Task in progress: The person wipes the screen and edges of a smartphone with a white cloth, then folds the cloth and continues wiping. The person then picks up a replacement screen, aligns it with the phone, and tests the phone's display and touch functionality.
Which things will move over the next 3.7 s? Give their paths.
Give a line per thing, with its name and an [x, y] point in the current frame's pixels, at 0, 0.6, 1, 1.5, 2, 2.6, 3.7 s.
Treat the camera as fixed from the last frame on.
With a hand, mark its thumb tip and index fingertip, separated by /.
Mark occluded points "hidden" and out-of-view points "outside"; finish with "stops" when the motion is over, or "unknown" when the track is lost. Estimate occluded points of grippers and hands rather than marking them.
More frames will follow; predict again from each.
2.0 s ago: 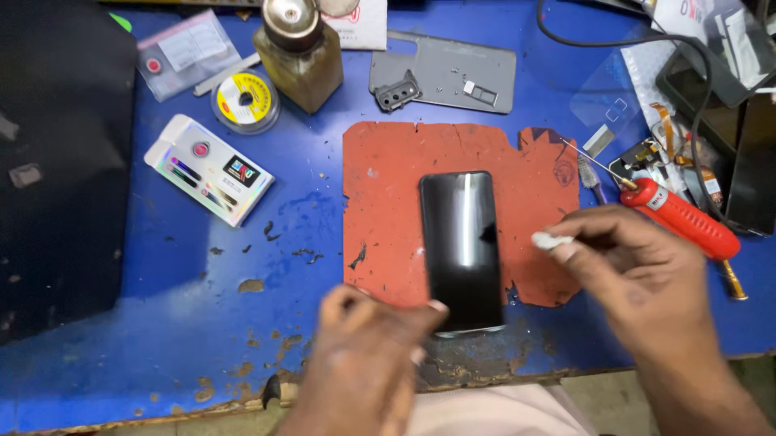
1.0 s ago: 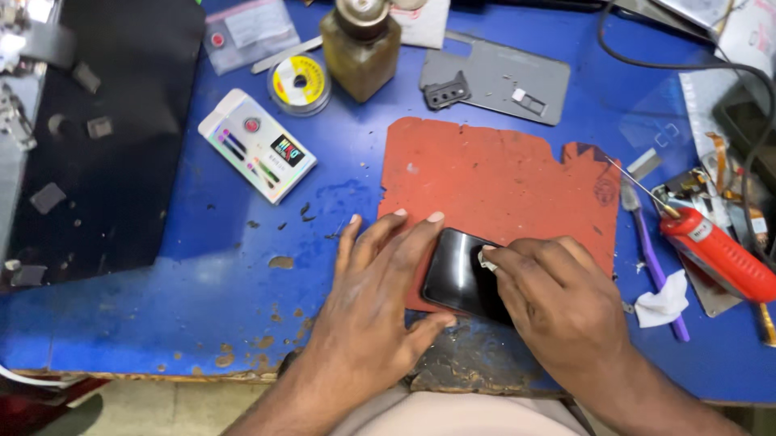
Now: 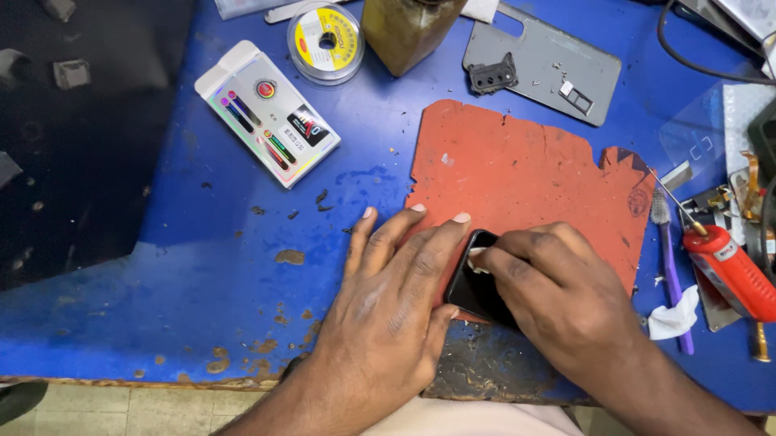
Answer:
black smartphone: [509, 291] [510, 290] [503, 291] [506, 291] [519, 293] [501, 288] [532, 293]
soiled off-white cloth wad: [477, 259] [486, 255] [469, 259] [471, 259] [507, 253] [474, 256] [571, 348]
left hand: [448, 311]/[458, 218] [450, 309]/[460, 216] [449, 310]/[462, 221] [450, 310]/[464, 221] [452, 310]/[465, 221] [453, 309]/[464, 217] [433, 308]/[482, 218]
right hand: [493, 279]/[483, 253] [502, 280]/[488, 251] [497, 288]/[480, 255] [497, 288]/[483, 259] [524, 266]/[522, 248] [488, 270]/[487, 246] [605, 360]/[582, 339]

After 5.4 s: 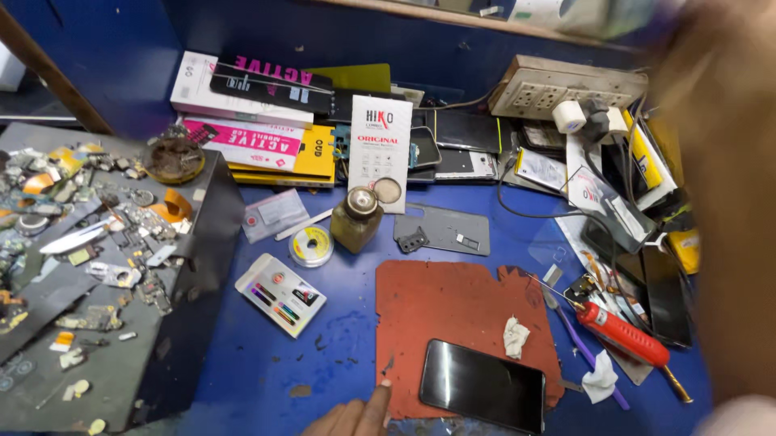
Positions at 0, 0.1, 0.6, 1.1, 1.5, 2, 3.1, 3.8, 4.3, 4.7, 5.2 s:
black smartphone: [483, 385] [483, 385] [483, 385] [483, 385] [491, 394] [470, 397] [475, 381] stops
clean white cloth: [600, 378] [600, 378] [600, 378] [600, 378] [600, 378] hidden [557, 390] [578, 372] [598, 376] [582, 389] [569, 399]
lit-screen phone with green rubber bands: hidden [533, 108] [475, 167] [477, 176] stops
left hand: [386, 402]/[387, 374] [381, 409]/[385, 376] [363, 415]/[366, 385] [338, 425]/[347, 397] [472, 424]/[482, 339] outside/[448, 355] [576, 397]/[567, 380] [591, 367]/[592, 364] [608, 399]/[594, 388] [619, 402]/[621, 392] [603, 399]/[602, 381]
right hand: [656, 12]/outside [563, 149]/[566, 119] [478, 185]/[495, 166] [569, 313]/[570, 299] [543, 411]/[547, 383] [587, 374]/[589, 354] [603, 384]/[594, 368] [617, 369]/[619, 355] [664, 380]/[657, 370] [642, 395]/[641, 365] [615, 430]/[617, 415]

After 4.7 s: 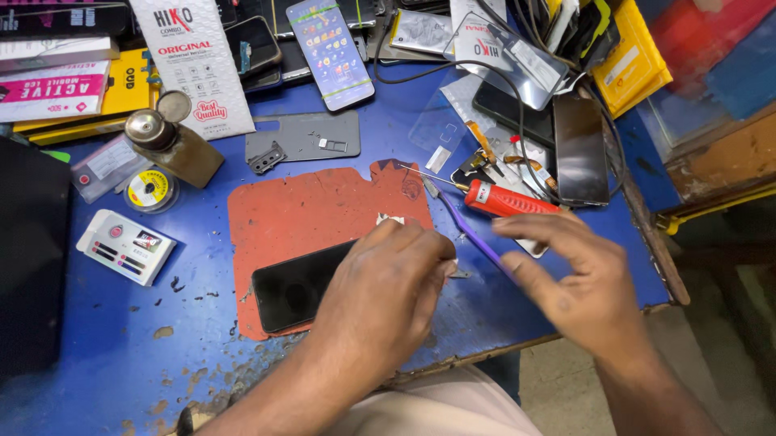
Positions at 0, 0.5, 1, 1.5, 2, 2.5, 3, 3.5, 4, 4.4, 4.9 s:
clean white cloth: [450, 266] [447, 280] [460, 266] [437, 264] [449, 277] [441, 271] [418, 284] [423, 279] [424, 294] [400, 289] [412, 299]
left hand: [444, 273]/[446, 262] [427, 273]/[427, 255] [460, 293]/[445, 257] [418, 262]/[419, 251] [431, 289]/[418, 266] [404, 284]/[396, 267] [405, 291]/[383, 265] [370, 297]/[349, 274] [303, 246]/[312, 244] [357, 300]/[350, 288] [330, 294]/[329, 291]
right hand: [504, 260]/[503, 228] [469, 301]/[471, 286] [485, 273]/[483, 257] [453, 289]/[446, 259] [447, 271]/[437, 249] [450, 268]/[437, 252] [436, 294]/[420, 275] [431, 274]/[418, 266] [426, 288]/[414, 279] [415, 285]/[409, 272] [414, 291]/[407, 282]

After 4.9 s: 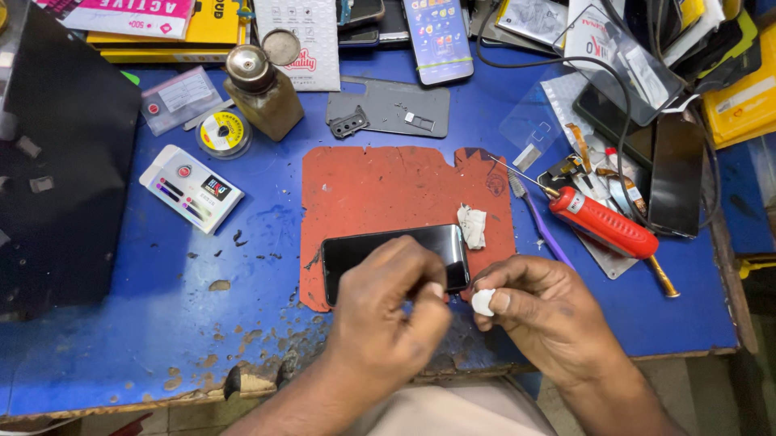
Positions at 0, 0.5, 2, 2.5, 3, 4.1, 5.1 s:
black smartphone: [390, 257] [390, 257] [399, 275] [389, 279] [383, 276] [380, 263] [382, 265]
clean white cloth: [484, 303] [493, 284] [448, 224] [419, 224] [365, 251] [325, 278] [331, 307]
left hand: [431, 288]/[432, 286] [410, 290]/[407, 277] [363, 337]/[327, 262] [358, 343]/[317, 265] [353, 344]/[312, 264] [347, 341]/[303, 255] [345, 338]/[306, 252]
right hand: [498, 297]/[489, 286] [513, 281]/[503, 265] [456, 231]/[457, 214] [423, 235]/[426, 219] [371, 264]/[369, 245] [346, 302]/[317, 282] [352, 334]/[334, 312]

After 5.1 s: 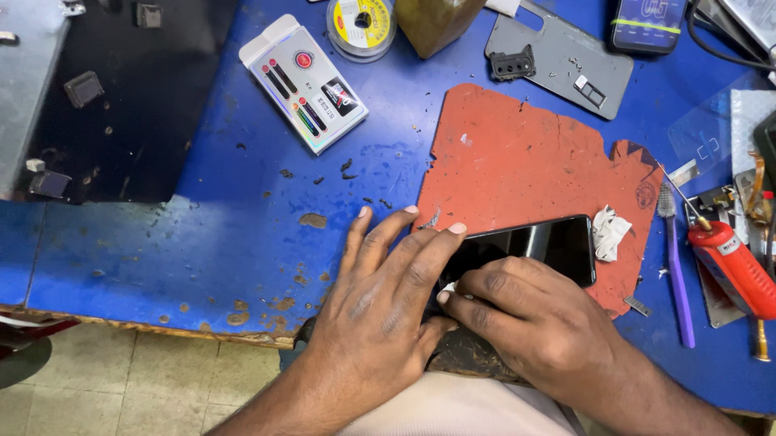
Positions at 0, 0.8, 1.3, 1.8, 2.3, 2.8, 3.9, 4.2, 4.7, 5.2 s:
black smartphone: [515, 258] [513, 265] [523, 265] [500, 259] [507, 257] [497, 264] [505, 257] [509, 257] stops
clean white cloth: [447, 289] [491, 301] [589, 278] [488, 279] [570, 268] [460, 252] [501, 229] [569, 232] [579, 313] [441, 290]
left hand: [442, 323]/[454, 224] [455, 325]/[469, 224] [459, 322]/[468, 216] [433, 311]/[452, 198] [432, 309]/[447, 197] [432, 310]/[446, 197] [432, 309]/[438, 195] [431, 310]/[441, 200] [433, 308]/[442, 199] [419, 306]/[440, 197]
right hand: [465, 326]/[455, 298] [522, 328]/[502, 308] [605, 298]/[598, 284] [519, 288]/[495, 281] [608, 291]/[578, 269] [494, 270]/[468, 259] [528, 250]/[504, 237] [602, 236]/[575, 236] [610, 328]/[588, 315] [457, 316]/[451, 307]

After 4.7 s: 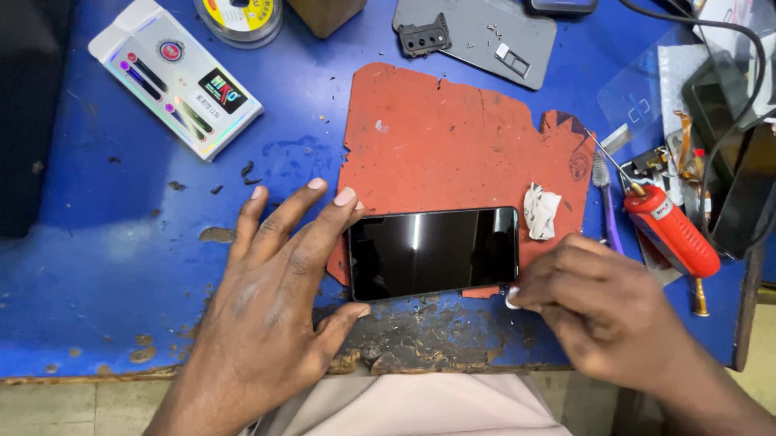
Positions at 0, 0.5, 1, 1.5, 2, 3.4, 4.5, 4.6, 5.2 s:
clean white cloth: [513, 298] [359, 293] [525, 272] [633, 265] [637, 256] [589, 232] stops
left hand: [364, 310]/[347, 197] [349, 309]/[346, 195] [360, 312]/[346, 195] [360, 300]/[345, 192] [355, 300]/[342, 190] [372, 313]/[343, 216] [370, 314]/[338, 214] stops
right hand: [548, 307]/[523, 298] [386, 317]/[378, 309] [569, 287]/[521, 280] [640, 263]/[641, 260] [647, 254]/[646, 245] [353, 341]/[366, 232] [587, 257]/[612, 232] [588, 269]/[607, 285] [400, 351]/[409, 271]

